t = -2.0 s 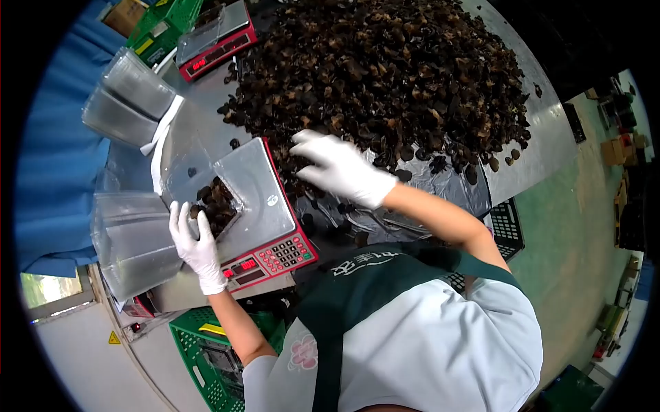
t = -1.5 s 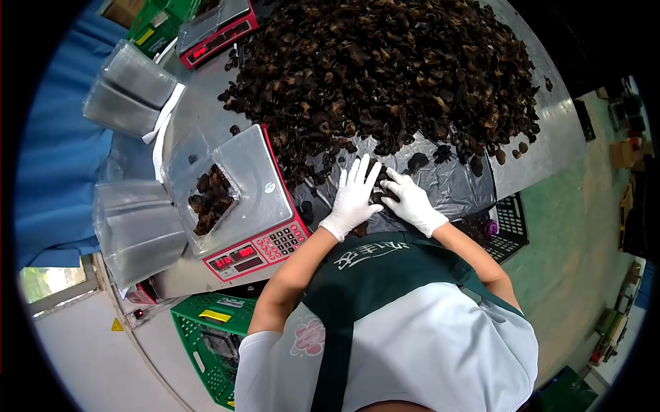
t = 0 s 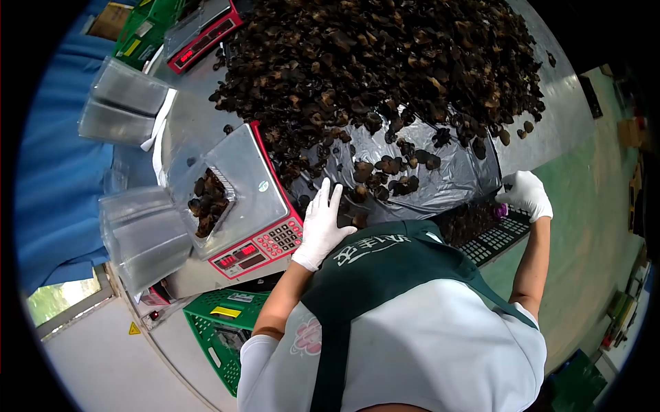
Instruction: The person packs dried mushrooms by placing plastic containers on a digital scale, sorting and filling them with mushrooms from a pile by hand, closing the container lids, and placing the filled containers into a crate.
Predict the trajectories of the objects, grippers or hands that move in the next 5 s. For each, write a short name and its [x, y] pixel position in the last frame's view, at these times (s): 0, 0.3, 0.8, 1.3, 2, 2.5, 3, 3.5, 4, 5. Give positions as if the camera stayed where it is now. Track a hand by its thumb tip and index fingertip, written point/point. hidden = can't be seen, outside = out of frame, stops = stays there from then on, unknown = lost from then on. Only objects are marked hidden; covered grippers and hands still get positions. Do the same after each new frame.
clear plastic clamshell container: [207, 200] [207, 200] [207, 200] [207, 200] [207, 200] [207, 200] [207, 200] [207, 200] [212, 198] [228, 190]
handful of dried mushrooms: [384, 177] [384, 177] [397, 162] [356, 151] [202, 209] hidden hidden hidden hidden hidden
left hand: [351, 228]/[341, 185] [362, 219]/[353, 167] [396, 187]/[394, 138] [368, 163]/[363, 141] [211, 211]/[192, 198] [181, 220]/[164, 208] [329, 233]/[325, 217] [191, 232]/[183, 224] [197, 225]/[180, 212] [209, 219]/[192, 203]
right hand: [498, 199]/[501, 184] [430, 197]/[435, 148] [395, 174]/[396, 143] [375, 166]/[370, 148] [408, 159]/[412, 141] [376, 163]/[375, 151] [322, 203]/[308, 179] [375, 132]/[372, 124] [383, 142]/[375, 117] [461, 168]/[452, 176]

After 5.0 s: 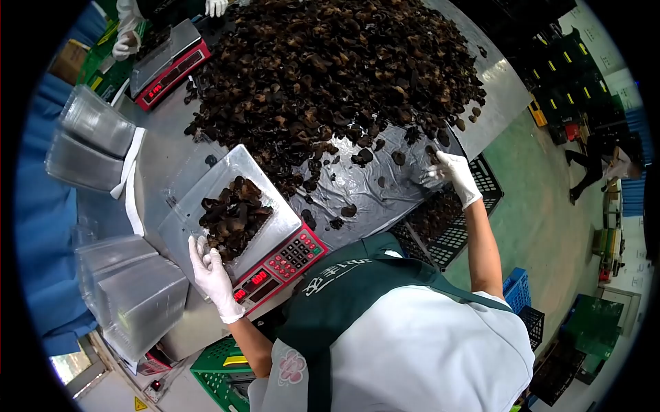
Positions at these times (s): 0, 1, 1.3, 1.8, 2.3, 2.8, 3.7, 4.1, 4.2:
clear plastic clamshell container: [231, 214] [229, 216] [231, 215] [226, 222] [231, 214] [248, 217] [293, 340] [264, 390] [267, 392]
left hand: [212, 250]/[190, 236] [190, 254]/[175, 246] [180, 230]/[169, 223] [191, 254]/[188, 246] [227, 266]/[223, 261] [237, 279]/[227, 275] [263, 397]/[244, 364] outside/[256, 407] outside/[263, 406]
right hand: [439, 151]/[432, 161] [279, 156]/[271, 146] [242, 175]/[230, 165] [271, 171]/[265, 162] [271, 205]/[271, 202] [283, 211]/[278, 201] [271, 305]/[277, 305] [286, 327]/[283, 331] [286, 318]/[281, 318]

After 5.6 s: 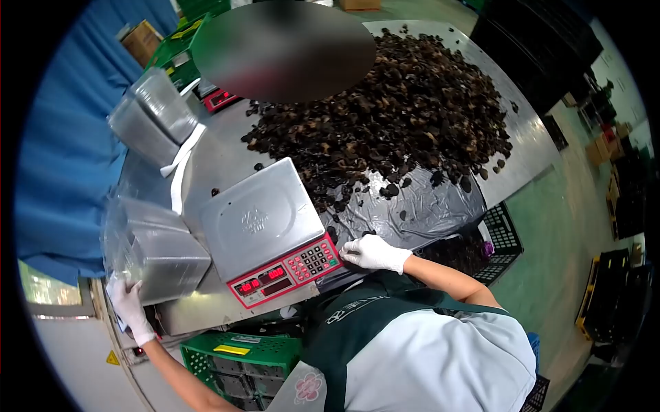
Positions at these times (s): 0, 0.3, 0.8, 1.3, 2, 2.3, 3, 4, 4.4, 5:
clear plastic clamshell container: [139, 247] [173, 219] [267, 209] stops
small heap of dried mushrooms: hidden hidden hidden [405, 142] [403, 192] [407, 191] [394, 209] [411, 207] [401, 207] [401, 212]
left hand: [136, 285]/[128, 287] [197, 250]/[194, 251] [297, 236]/[287, 222] [392, 155]/[379, 125] [390, 210]/[390, 197] [406, 193]/[398, 163] [368, 218]/[369, 198] [401, 217]/[399, 200] [391, 209]/[383, 186] [379, 217]/[376, 213]
right hand: [343, 257]/[345, 254] [369, 240]/[369, 237] [430, 170]/[430, 168] [416, 132]/[425, 114] [416, 225]/[405, 220] [414, 167]/[417, 150] [407, 190]/[402, 183] [420, 212]/[420, 196] [405, 198]/[407, 181] [425, 208]/[425, 191]

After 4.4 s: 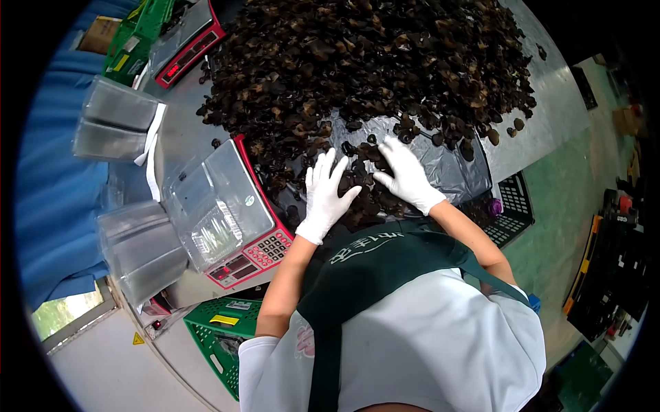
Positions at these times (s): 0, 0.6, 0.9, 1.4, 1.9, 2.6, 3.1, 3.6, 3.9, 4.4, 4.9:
small heap of dried mushrooms: [366, 192] [367, 198] [350, 201] [362, 200] [382, 197] [368, 199] [369, 197] [360, 192] [368, 191] stops
left hand: [357, 189]/[346, 160] [342, 199]/[338, 193] [331, 193]/[325, 180] [331, 188]/[326, 177] [379, 206]/[381, 175] [340, 185]/[333, 181] [345, 191]/[338, 174] [405, 199]/[398, 170] [385, 175]/[385, 170] [391, 179]/[393, 166] [359, 183]/[360, 165]
right hand: [378, 173]/[381, 150] [403, 188]/[405, 165] [350, 189]/[350, 170] [426, 162]/[418, 159] [434, 195]/[435, 183] [422, 164]/[423, 159] [381, 179]/[383, 174] [444, 183]/[449, 174] [411, 183]/[418, 168] [418, 172]/[419, 159] [425, 124]/[430, 117]

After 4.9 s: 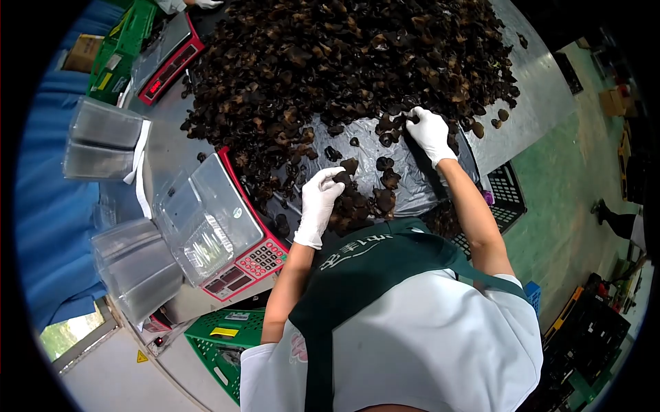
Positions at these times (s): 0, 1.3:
left hand: [344, 187]/[343, 169] [396, 205]/[404, 185]
right hand: [407, 122]/[412, 115] [411, 181]/[402, 194]

